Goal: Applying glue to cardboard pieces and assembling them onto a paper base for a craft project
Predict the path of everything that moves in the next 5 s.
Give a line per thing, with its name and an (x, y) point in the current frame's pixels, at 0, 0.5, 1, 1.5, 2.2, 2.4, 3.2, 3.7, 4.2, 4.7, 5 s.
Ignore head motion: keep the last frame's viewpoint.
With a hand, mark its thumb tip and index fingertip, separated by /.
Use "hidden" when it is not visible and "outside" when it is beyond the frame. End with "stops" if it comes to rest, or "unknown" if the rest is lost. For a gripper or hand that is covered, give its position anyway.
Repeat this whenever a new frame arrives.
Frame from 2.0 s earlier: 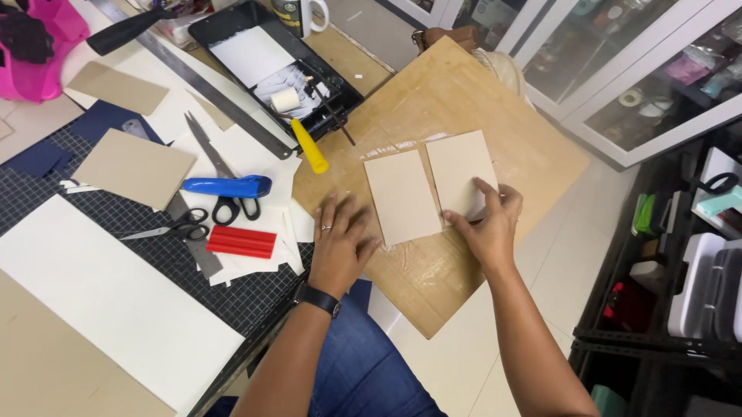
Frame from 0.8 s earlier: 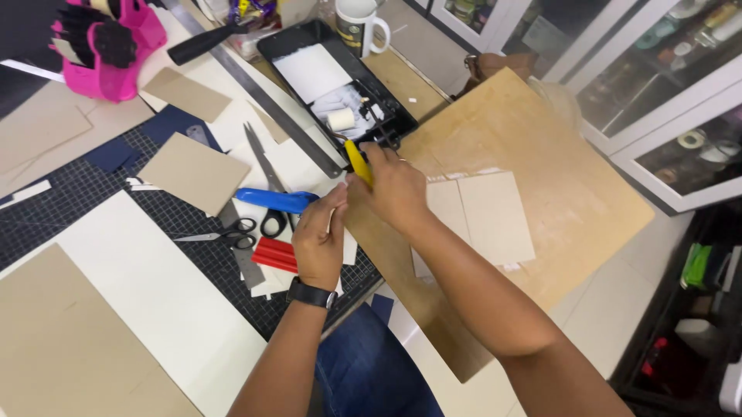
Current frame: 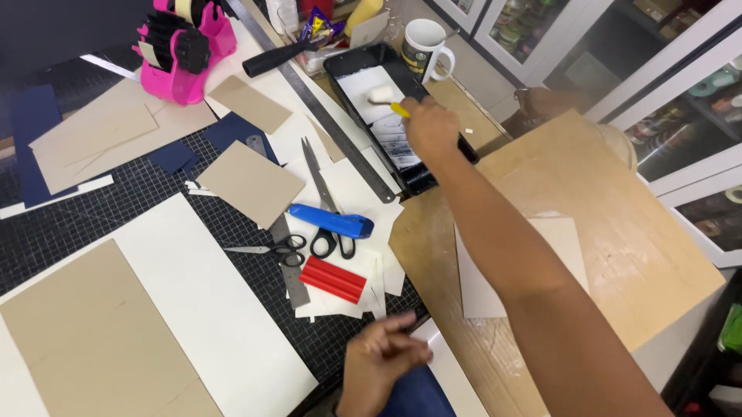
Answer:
yellow-handled glue roller: (398, 109) (418, 131) (404, 121) (417, 127) (433, 118) (555, 177) (548, 258) (583, 294) (611, 325) (619, 339) (601, 248)
left hand: (423, 350)/(412, 317) (428, 379)/(417, 405) outside/(453, 396) outside (468, 391)/(449, 381) (476, 381)/(460, 339) (442, 332)/(469, 309) stops
right hand: (404, 120)/(408, 108) (426, 138)/(426, 129) (412, 128)/(415, 117) (429, 137)/(432, 132) (446, 139)/(446, 120) (566, 208)/(568, 180) (562, 290)/(558, 271) (599, 322)/(593, 303) (630, 344)/(624, 329) (643, 359)/(631, 340) (614, 270)/(614, 260)

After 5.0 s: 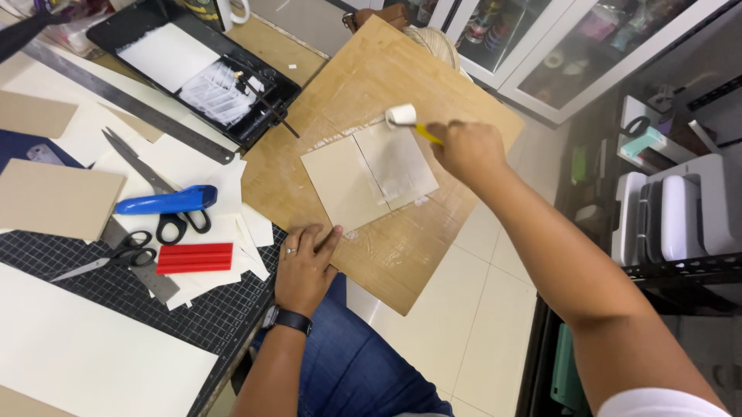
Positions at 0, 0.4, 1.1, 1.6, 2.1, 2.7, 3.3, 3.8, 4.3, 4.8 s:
yellow-handled glue roller: (421, 130) (411, 139) (404, 218) (378, 202) (347, 174) (340, 198) (350, 227) (347, 219) (378, 231) (449, 172)
left hand: (331, 261)/(341, 229) (331, 260)/(340, 229) (333, 259)/(340, 230) (329, 258)/(339, 230) (324, 256)/(333, 232) (321, 256)/(322, 240) (320, 256)/(314, 234) (322, 252)/(304, 225) stops
right hand: (435, 144)/(434, 135) (428, 165)/(422, 150) (423, 232)/(416, 221) (390, 217)/(398, 206) (362, 198)/(372, 191) (359, 219)/(359, 208) (369, 244)/(368, 238) (364, 236)/(362, 226) (403, 247)/(394, 229) (464, 173)/(451, 171)

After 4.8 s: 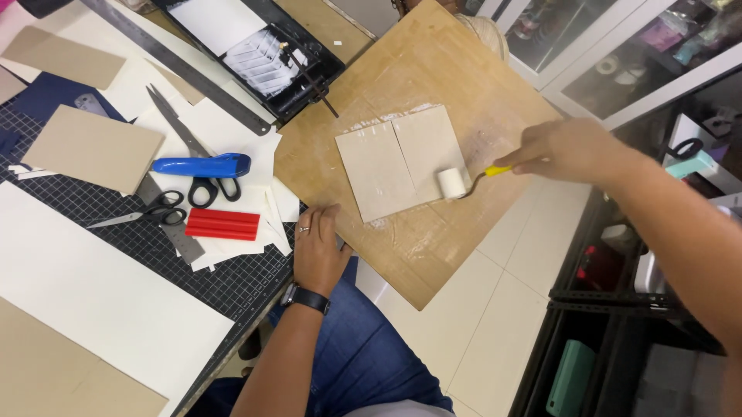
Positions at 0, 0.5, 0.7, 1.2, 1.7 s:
yellow-handled glue roller: (489, 171) (493, 175) (517, 152) (465, 154) (387, 149)
right hand: (504, 174)/(491, 170) (515, 177)/(502, 171) (542, 153)/(527, 144) (486, 156)/(474, 149) (414, 148)/(404, 140)

